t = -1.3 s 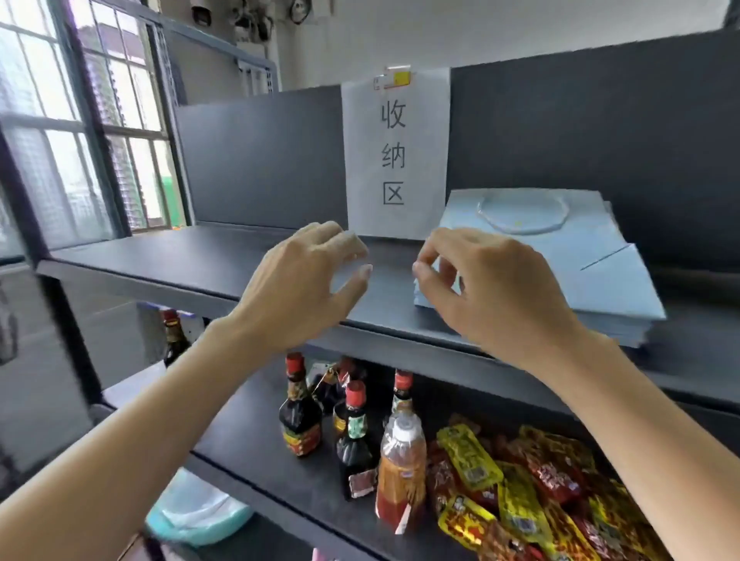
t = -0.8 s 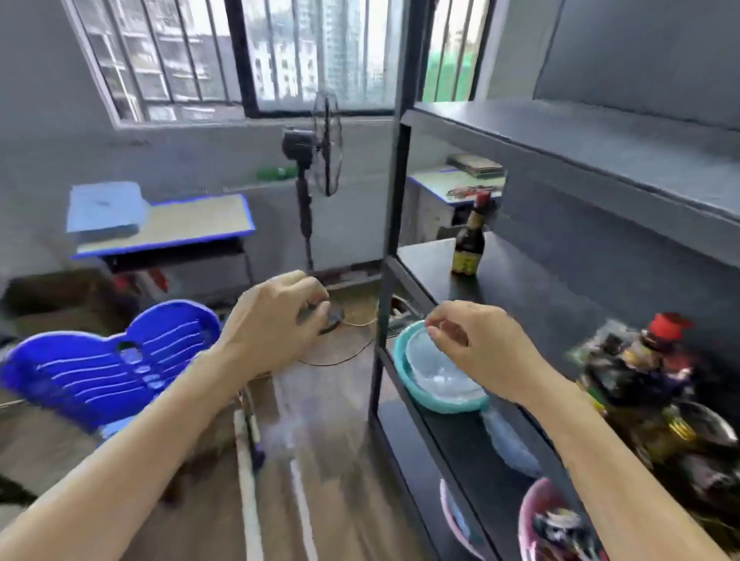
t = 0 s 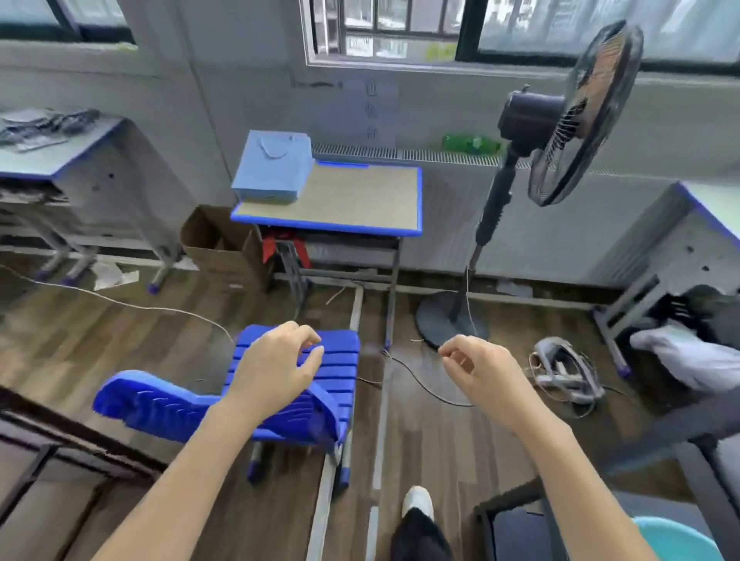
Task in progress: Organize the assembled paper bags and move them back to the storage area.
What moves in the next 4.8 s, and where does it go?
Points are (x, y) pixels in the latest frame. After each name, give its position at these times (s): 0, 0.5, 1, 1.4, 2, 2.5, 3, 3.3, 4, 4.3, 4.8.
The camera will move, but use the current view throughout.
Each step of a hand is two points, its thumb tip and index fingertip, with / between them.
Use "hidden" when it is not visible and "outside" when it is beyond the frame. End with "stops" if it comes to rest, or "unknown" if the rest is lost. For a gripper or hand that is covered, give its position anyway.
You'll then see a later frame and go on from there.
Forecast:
stack of light blue paper bags: (273, 165) (273, 165) (273, 165) (273, 165) (273, 165) (276, 166) (334, 167) (385, 176) (529, 265) (536, 315) (488, 405)
left hand: (319, 348)/(319, 343) (351, 255)/(352, 254) (350, 192)/(350, 192) (342, 171)/(342, 172) (273, 162)/(271, 163) (264, 155)/(262, 164) (322, 160)/(321, 168) (378, 162)/(373, 178) (531, 245)/(522, 255) (556, 297)/(529, 303) (533, 400)/(515, 391)
right hand: (445, 358)/(440, 353) (434, 237)/(428, 234) (419, 190)/(414, 190) (391, 171)/(386, 171) (321, 167)/(319, 170) (287, 168)/(300, 188) (346, 167)/(356, 179) (397, 169)/(405, 197) (538, 279)/(540, 290) (532, 332)/(532, 342) (469, 414)/(458, 442)

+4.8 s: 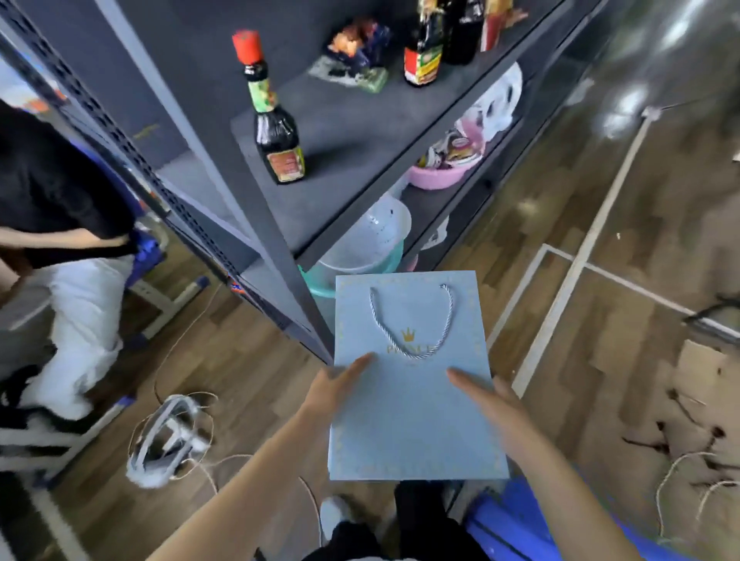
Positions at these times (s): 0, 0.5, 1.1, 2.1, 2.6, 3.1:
stack of light blue paper bags: (414, 375) (536, 164) outside outside outside outside
left hand: (376, 349)/(365, 377) (484, 142)/(468, 166) outside outside outside outside
right hand: (445, 375)/(451, 371) (585, 167)/(566, 178) outside outside outside outside

